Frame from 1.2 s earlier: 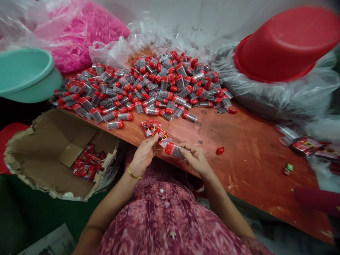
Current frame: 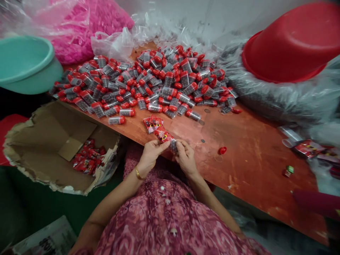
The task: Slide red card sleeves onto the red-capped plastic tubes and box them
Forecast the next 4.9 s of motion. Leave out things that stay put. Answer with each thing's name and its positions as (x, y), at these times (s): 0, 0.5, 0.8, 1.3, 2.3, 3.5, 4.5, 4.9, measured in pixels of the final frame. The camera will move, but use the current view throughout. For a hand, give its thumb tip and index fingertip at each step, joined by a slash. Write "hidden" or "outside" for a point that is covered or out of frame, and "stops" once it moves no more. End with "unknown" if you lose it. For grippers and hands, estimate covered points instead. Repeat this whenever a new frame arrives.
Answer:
red-capped plastic tube: (170, 142) (163, 137) (158, 137) hidden hidden hidden hidden hidden
red card sleeve: (164, 136) (161, 135) (156, 134) hidden hidden hidden hidden hidden
red-capped plastic tube: (193, 115) (193, 115) (193, 115) (192, 114) hidden (188, 127) (181, 148) (181, 149)
red card sleeve: hidden hidden hidden hidden (156, 123) (163, 136) (162, 137) (162, 139)
left hand: (172, 143)/(169, 141) (169, 139)/(167, 141) (164, 138)/(164, 140) unknown
right hand: (176, 142)/(171, 144) (170, 140)/(167, 143) (166, 144)/(166, 139) (190, 118)/(192, 112) (171, 125)/(168, 125) (179, 131)/(175, 133) (181, 154)/(177, 142) (181, 155)/(178, 142)

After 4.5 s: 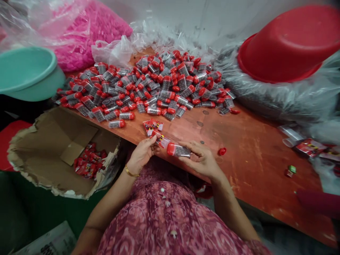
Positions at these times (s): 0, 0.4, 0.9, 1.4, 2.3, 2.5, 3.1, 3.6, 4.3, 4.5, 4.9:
red-capped plastic tube: (178, 150) (180, 151) (177, 153) (170, 144) (161, 142) (161, 141) (159, 140) (160, 139) (156, 140) (153, 141) (126, 140)
red card sleeve: (160, 140) (161, 141) (162, 143) (161, 131) (152, 132) (152, 131) (155, 132) (155, 131) (154, 136) (148, 135) (124, 139)
left hand: (159, 135)/(158, 140) (161, 136)/(160, 142) (162, 136)/(162, 143) (167, 138)/(165, 138) (160, 133)/(161, 134) (159, 133)/(161, 132) (154, 133)/(159, 138) (158, 132)/(162, 138) (166, 139)/(168, 138) (157, 136)/(162, 137) (132, 139)/(137, 140)
right hand: (179, 156)/(175, 144) (180, 157)/(177, 144) (178, 158)/(174, 146) (171, 151)/(170, 139) (160, 148)/(160, 136) (159, 147)/(160, 136) (164, 144)/(163, 144) (164, 144)/(164, 143) (160, 145)/(159, 144) (159, 148)/(158, 148) (150, 136)/(152, 139)

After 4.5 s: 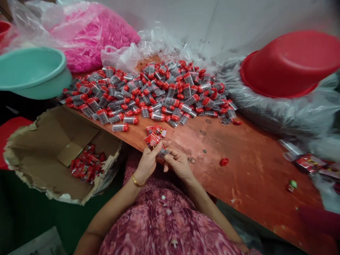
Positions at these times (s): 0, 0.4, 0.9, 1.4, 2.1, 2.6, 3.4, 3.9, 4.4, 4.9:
red-capped plastic tube: (159, 147) (132, 145) hidden hidden hidden hidden hidden hidden hidden hidden
red card sleeve: (154, 141) (129, 143) hidden hidden hidden hidden hidden hidden hidden hidden
red-capped plastic tube: hidden hidden (179, 129) (180, 140) (187, 141) stops
red card sleeve: hidden hidden hidden (155, 131) (154, 130) (147, 141) (152, 151) (164, 152) (171, 148) (165, 149)
left hand: (163, 142)/(167, 143) (138, 144)/(142, 145) (125, 140)/(124, 138) unknown
right hand: (163, 155)/(162, 155) (154, 142)/(156, 145) (182, 126)/(176, 122) (182, 136)/(177, 132) (160, 129)/(162, 136) (165, 140)/(166, 138) (205, 137)/(205, 137) (220, 130)/(219, 129) (179, 149)/(174, 153) (195, 142)/(185, 138)

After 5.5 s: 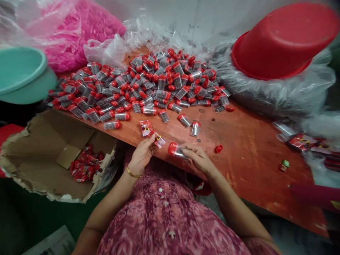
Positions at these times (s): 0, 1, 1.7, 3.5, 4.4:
red-capped plastic tube: (178, 151) (170, 147) (165, 142) hidden hidden
red-capped plastic tube: (195, 128) (195, 128) (195, 128) (196, 128) (184, 138)
left hand: (156, 134)/(155, 137) (166, 143)/(162, 139) (166, 144)/(164, 143) unknown
right hand: (180, 148)/(177, 153) (172, 146)/(171, 150) (170, 147)/(167, 146) (193, 131)/(200, 127) (162, 131)/(159, 134)

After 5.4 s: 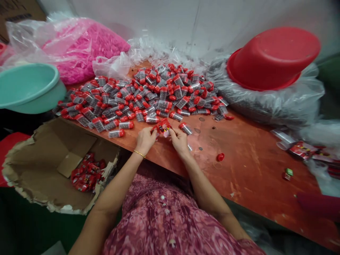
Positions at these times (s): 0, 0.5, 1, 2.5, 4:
red-capped plastic tube: (189, 147) (189, 147) hidden (179, 154) (184, 154)
red card sleeve: (163, 127) (168, 129) (169, 126) (165, 145) (163, 148)
left hand: (156, 130)/(156, 130) (164, 129)/(162, 132) (159, 125)/(157, 117) (167, 140)/(164, 145) (163, 143)/(162, 146)
right hand: (169, 129)/(168, 137) (173, 127)/(171, 137) (177, 126)/(178, 137) (180, 160)/(176, 149) (180, 160)/(180, 152)

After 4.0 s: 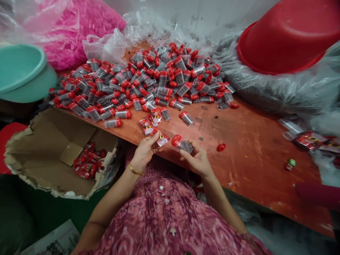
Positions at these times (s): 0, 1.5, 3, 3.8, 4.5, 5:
red-capped plastic tube: (182, 145) (174, 152) (170, 144) (167, 142) (158, 142) (116, 144)
red card sleeve: (160, 138) (160, 139) (158, 134) (155, 133) (151, 137) (115, 143)
left hand: (161, 133)/(160, 136) (162, 137)/(163, 140) (167, 142)/(168, 147) (166, 136)/(167, 139) (163, 140)/(167, 142) (127, 145)/(131, 148)
right hand: (178, 150)/(179, 142) (171, 158)/(171, 152) (168, 150)/(169, 139) (165, 148)/(166, 139) (159, 150)/(161, 149) (159, 133)/(164, 134)

